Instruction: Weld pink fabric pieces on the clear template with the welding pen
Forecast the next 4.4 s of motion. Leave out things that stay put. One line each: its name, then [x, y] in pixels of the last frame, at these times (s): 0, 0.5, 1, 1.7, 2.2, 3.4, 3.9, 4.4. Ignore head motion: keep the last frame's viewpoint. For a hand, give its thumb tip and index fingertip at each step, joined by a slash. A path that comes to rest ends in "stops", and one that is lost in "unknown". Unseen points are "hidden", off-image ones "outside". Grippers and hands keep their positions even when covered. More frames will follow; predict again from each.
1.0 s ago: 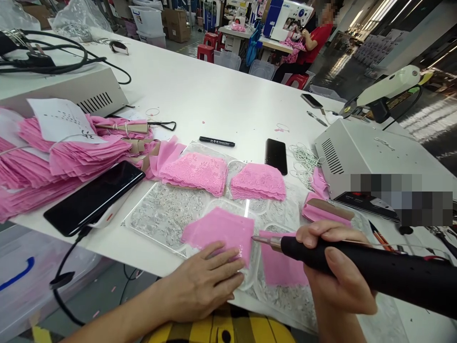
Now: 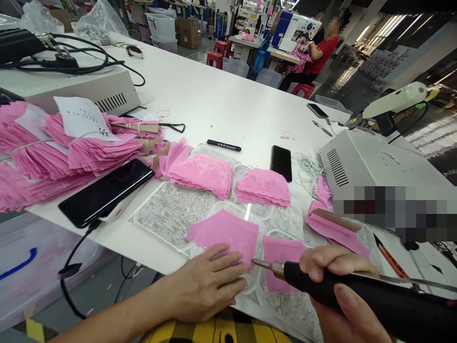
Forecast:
black welding pen: [371, 296] [346, 251] [330, 244] [311, 231] [289, 226] [263, 230] [251, 236] [273, 236]
left hand: [239, 302]/[247, 285] [209, 268]/[221, 253] [209, 269]/[218, 257] [196, 271]/[207, 259] [186, 269]/[195, 254] [185, 276]/[191, 255] [185, 276]/[191, 256] [178, 276]/[187, 259]
right hand: [342, 285]/[339, 277] [306, 229]/[308, 221] [293, 225]/[295, 219] [274, 214]/[276, 209] [259, 210]/[261, 204] [241, 219]/[242, 214] [228, 225]/[228, 218] [251, 223]/[250, 213]

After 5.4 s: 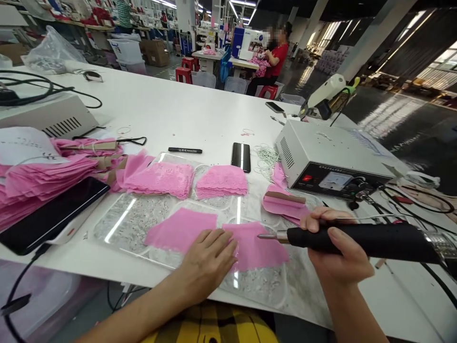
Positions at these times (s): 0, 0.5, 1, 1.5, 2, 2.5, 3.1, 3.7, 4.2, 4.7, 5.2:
black welding pen: [364, 239] [403, 271] [387, 283] [396, 287] [406, 291] [436, 292] [440, 296] [432, 301] [429, 298] stops
left hand: [236, 253]/[238, 245] [240, 256]/[242, 244] [247, 262]/[250, 253] [245, 261]/[249, 245] [263, 262]/[268, 248] [261, 261]/[273, 248] [261, 259]/[274, 248] [264, 266]/[273, 249] [265, 270]/[271, 248] stops
right hand: [330, 230]/[325, 219] [378, 260]/[369, 247] [387, 284]/[381, 268] unknown

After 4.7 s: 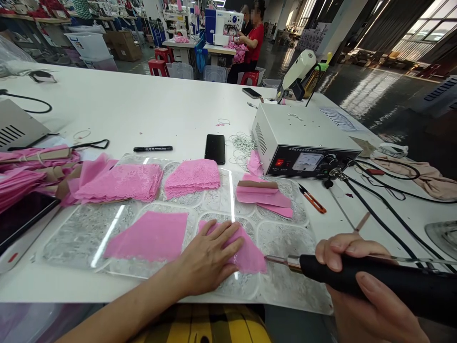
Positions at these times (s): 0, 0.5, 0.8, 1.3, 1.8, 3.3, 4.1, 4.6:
black welding pen: [376, 277] [375, 276] [367, 266] [359, 263] [349, 252] [327, 237] [328, 240] [294, 235]
left hand: [237, 266]/[243, 241] [238, 266]/[244, 242] [238, 267]/[243, 241] [238, 266]/[243, 241] [239, 268]/[243, 242] [239, 269]/[239, 241] [233, 267]/[232, 239] [197, 276]/[204, 257]
right hand: [362, 275]/[352, 256] [355, 268]/[347, 255] [341, 260]/[337, 247] [329, 254]/[325, 245] [317, 242]/[315, 233] [292, 225]/[292, 215] [297, 226]/[298, 218] [268, 225]/[268, 215]

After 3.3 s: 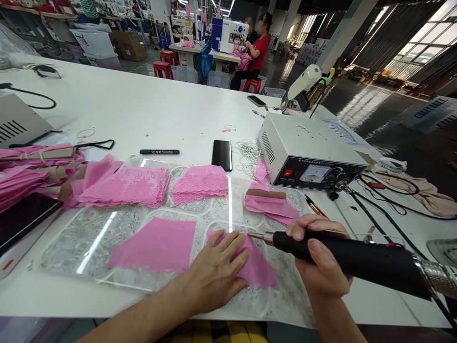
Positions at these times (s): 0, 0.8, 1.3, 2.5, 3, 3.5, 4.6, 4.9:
black welding pen: [355, 257] [355, 260] [322, 254] [293, 247] [286, 241] [280, 239] [278, 249] [278, 248]
left hand: [249, 283]/[249, 252] [244, 281]/[243, 250] [209, 291]/[215, 269] [218, 275]/[220, 252] [217, 275]/[218, 255] [216, 274]/[218, 255] [200, 306]/[209, 286] [199, 307]/[208, 286]
right hand: [314, 241]/[314, 231] [319, 243]/[321, 234] [290, 240]/[290, 230] [265, 235]/[264, 225] [253, 227]/[253, 219] [249, 226]/[249, 219] [255, 240]/[253, 231] [252, 238]/[251, 231]

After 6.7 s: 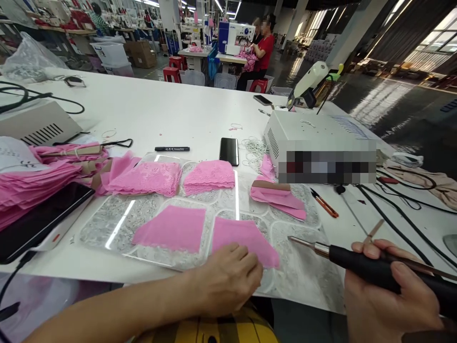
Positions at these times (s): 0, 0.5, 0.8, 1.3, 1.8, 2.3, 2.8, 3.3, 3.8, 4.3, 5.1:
black welding pen: [382, 273] [331, 261] [313, 256] stops
pink fabric piece: [242, 240] [236, 233] [216, 225] [184, 232] [186, 234] [179, 233] [180, 222] [148, 180] stops
pink lace piece: [210, 175] [210, 175] [210, 175] [210, 175] [210, 175] [210, 175] [210, 175] [210, 175] [203, 177] [202, 177] [169, 237]
left hand: [258, 281]/[254, 275] [270, 254]/[271, 249] [197, 204]/[200, 208] [147, 231]/[150, 230] [143, 238]/[145, 240] [139, 244]/[141, 230] [138, 221]/[141, 226] [112, 180]/[113, 187] [194, 187]/[194, 181] [196, 176]/[197, 169] [152, 222]/[154, 229]

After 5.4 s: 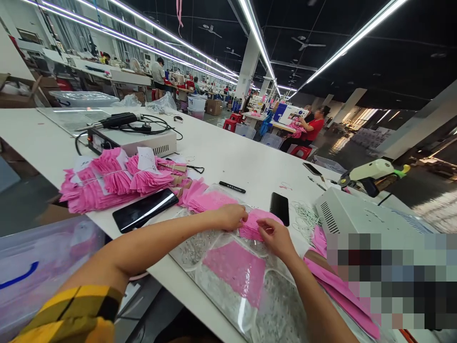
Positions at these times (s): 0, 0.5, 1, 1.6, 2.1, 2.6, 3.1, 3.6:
pink lace piece: [257, 222] [259, 222] [260, 221] [260, 222] [267, 220] [294, 218] [318, 316] [316, 315]
left hand: [246, 227]/[245, 222] [246, 226]/[246, 220] [246, 225]/[246, 219] [247, 224]/[247, 218] [260, 226]/[256, 218] [286, 229]/[280, 221] [278, 302]/[280, 305] [284, 302]/[282, 306]
right hand: [260, 228]/[255, 224] [260, 230]/[255, 226] [259, 227]/[253, 225] [246, 219]/[247, 217] [272, 208]/[269, 208] [313, 213]/[308, 219] outside [336, 340]/[323, 327]

